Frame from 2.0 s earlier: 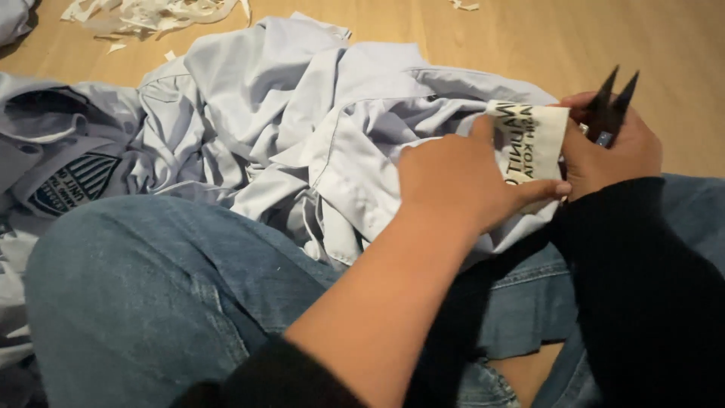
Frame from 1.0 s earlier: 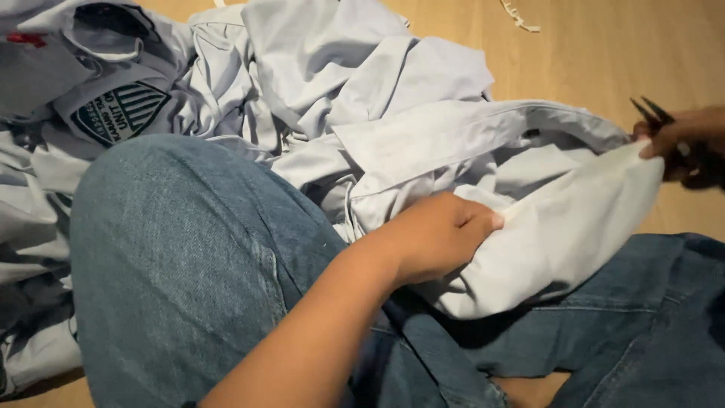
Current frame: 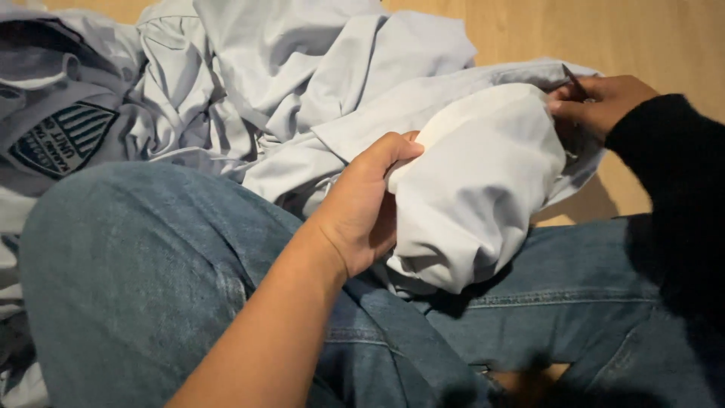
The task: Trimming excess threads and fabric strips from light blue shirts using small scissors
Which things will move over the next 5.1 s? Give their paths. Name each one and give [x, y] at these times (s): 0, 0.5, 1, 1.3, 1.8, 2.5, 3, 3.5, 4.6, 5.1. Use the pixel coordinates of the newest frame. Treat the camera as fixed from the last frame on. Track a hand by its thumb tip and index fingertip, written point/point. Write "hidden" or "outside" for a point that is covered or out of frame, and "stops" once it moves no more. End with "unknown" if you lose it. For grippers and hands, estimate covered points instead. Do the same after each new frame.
small black thread snips: [578, 88] [646, 18] [595, 139] [551, 245] [651, 237] outside [700, 190] [583, 152] [560, 211] [573, 323]
light blue shirt with white strip: [453, 164] [466, 161] [478, 167] [486, 164] [509, 182] [544, 180] [553, 171] [496, 165] [510, 162] [537, 211]
left hand: [418, 149]/[426, 154] [420, 155]/[413, 171] [498, 143]/[475, 167] [478, 150]/[478, 159] [531, 168]/[515, 153] [573, 170]/[552, 163] [570, 171]/[560, 142] [441, 177]/[445, 161] [484, 232]/[480, 230] [528, 99]/[521, 80]
right hand: [550, 107]/[553, 102] [616, 54]/[596, 68] [562, 137]/[542, 199] [516, 192]/[524, 223] [608, 180]/[576, 224] [643, 207]/[626, 219] [607, 162]/[615, 193] [514, 154]/[528, 151] [506, 213]/[525, 228] [526, 309]/[582, 336]

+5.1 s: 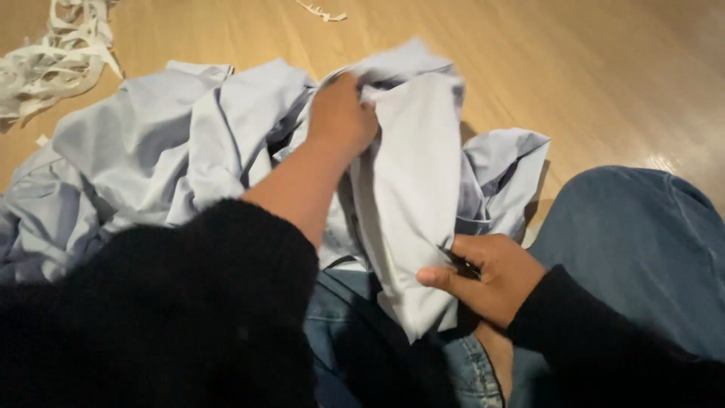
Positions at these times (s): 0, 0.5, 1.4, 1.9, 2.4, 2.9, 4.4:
small black thread snips: [466, 266] [452, 164] [429, 136] [427, 126] [459, 122] [414, 198] [372, 254]
light blue shirt with white strip: [408, 187] [368, 163] [345, 148] [349, 153] [328, 166] [333, 162] [319, 183]
left hand: [366, 102]/[356, 90] [299, 89]/[288, 100] [274, 106]/[292, 130] [281, 146]/[307, 162] [358, 198]/[355, 199] [355, 220]/[353, 214] [343, 239]/[347, 240]
right hand: [425, 272]/[479, 274] [406, 177]/[452, 179] [405, 139]/[415, 161] [401, 129]/[420, 161] [420, 113]/[436, 158] [380, 215]/[404, 222] [378, 221]/[361, 281]

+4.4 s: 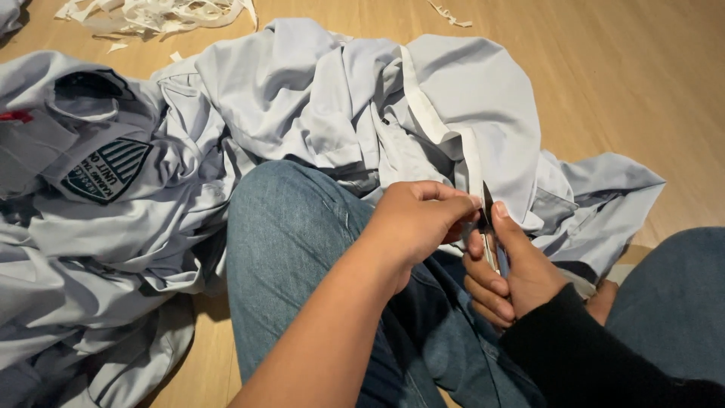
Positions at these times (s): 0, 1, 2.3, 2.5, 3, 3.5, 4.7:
small black thread snips: [489, 229] [485, 236] [486, 238] [491, 245] [492, 242] [490, 247] [492, 230]
left hand: [478, 204]/[475, 207] [471, 202]/[470, 216] [476, 201]/[470, 209] [475, 205]/[470, 211] [470, 194]/[462, 196] [462, 196]/[456, 199] [463, 204]/[457, 217]
right hand: [503, 200]/[471, 251] [495, 205]/[477, 260] [496, 204]/[477, 258] [494, 207]/[481, 261] [495, 204]/[481, 260] [487, 205]/[477, 262] [487, 196]/[487, 254]

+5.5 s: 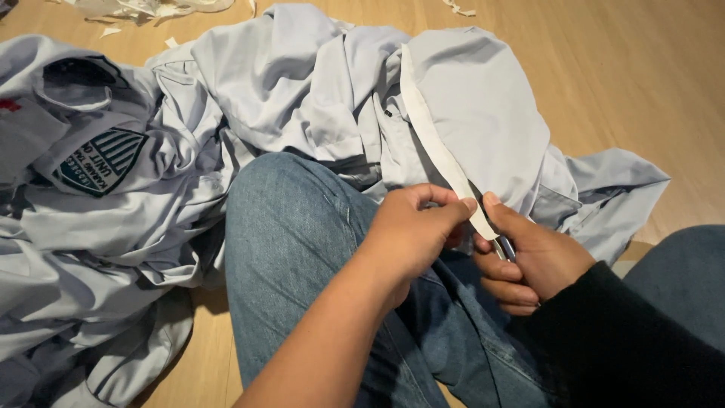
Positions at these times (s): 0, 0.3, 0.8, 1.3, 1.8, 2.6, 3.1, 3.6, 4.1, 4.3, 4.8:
small black thread snips: [494, 229] [491, 230] [490, 225] [486, 217] [485, 216] [497, 230] [490, 208] [476, 210] [466, 205] [470, 203] [463, 194]
left hand: [472, 202]/[464, 213] [471, 207]/[462, 216] [460, 191]/[459, 202] [465, 196]/[464, 210] [469, 206]/[466, 216] [448, 176]/[451, 193] [442, 178]/[443, 197] [443, 183]/[447, 195] [430, 176]/[429, 186] [435, 175]/[438, 188] [438, 176]/[440, 187]
right hand: [489, 188]/[484, 248] [485, 187]/[502, 261] [480, 183]/[477, 242] [477, 186]/[480, 245] [477, 191]/[488, 241] [485, 191]/[500, 251] [484, 174]/[496, 236] [470, 174]/[491, 239] [457, 175]/[457, 228] [463, 176]/[480, 231] [455, 162]/[475, 221]

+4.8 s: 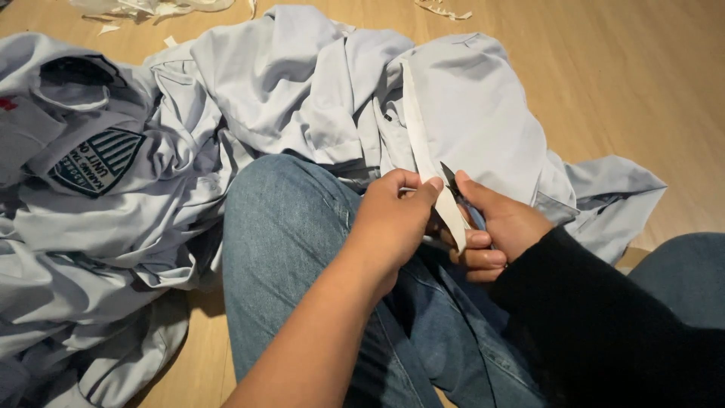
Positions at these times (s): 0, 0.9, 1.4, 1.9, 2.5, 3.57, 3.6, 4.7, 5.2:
small black thread snips: [463, 201] [465, 207] [467, 213] [466, 213] [465, 218] [469, 216] [468, 216] [462, 222] [489, 211]
left hand: [438, 182]/[439, 193] [441, 189]/[442, 200] [439, 192]/[439, 201] [440, 193]/[444, 200] [444, 195]/[448, 204] [442, 184]/[444, 188] [442, 185]/[444, 188] [446, 194]/[448, 199] [432, 159]/[428, 181]
right hand: [456, 168]/[475, 228] [455, 175]/[477, 243] [459, 184]/[476, 248] [466, 182]/[473, 245] [459, 180]/[480, 251] [464, 180]/[467, 236] [463, 180]/[467, 236] [460, 185]/[463, 237] [483, 175]/[491, 236]

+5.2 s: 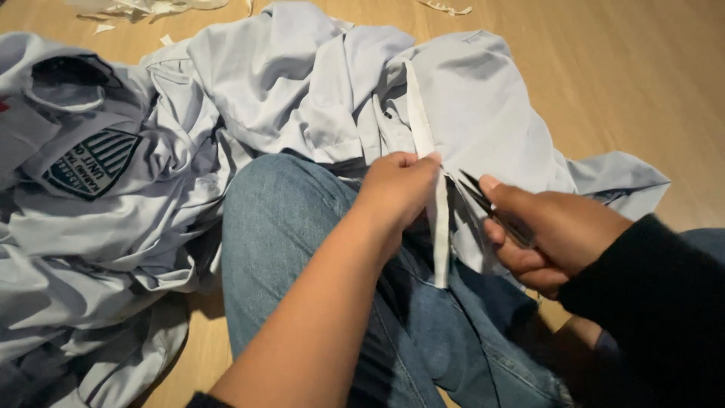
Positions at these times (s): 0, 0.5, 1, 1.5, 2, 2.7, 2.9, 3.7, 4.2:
small black thread snips: [493, 209] [467, 190] [457, 190] [454, 192] [454, 194] [463, 198] [482, 179] [472, 169] [448, 174]
left hand: [434, 156]/[431, 179] [420, 167]/[422, 172] [444, 171]/[442, 175] [445, 174]/[441, 180] [440, 174]/[439, 179] [434, 153]/[426, 168] [432, 137]/[428, 146] [430, 150]/[430, 159] [435, 156]/[433, 163]
right hand: [486, 172]/[496, 235] [462, 162]/[461, 209] [456, 149]/[439, 196] [460, 158]/[439, 204] [456, 162]/[442, 209] [470, 167]/[458, 219] [483, 147]/[471, 205] [453, 137]/[463, 185] [455, 146]/[426, 186]

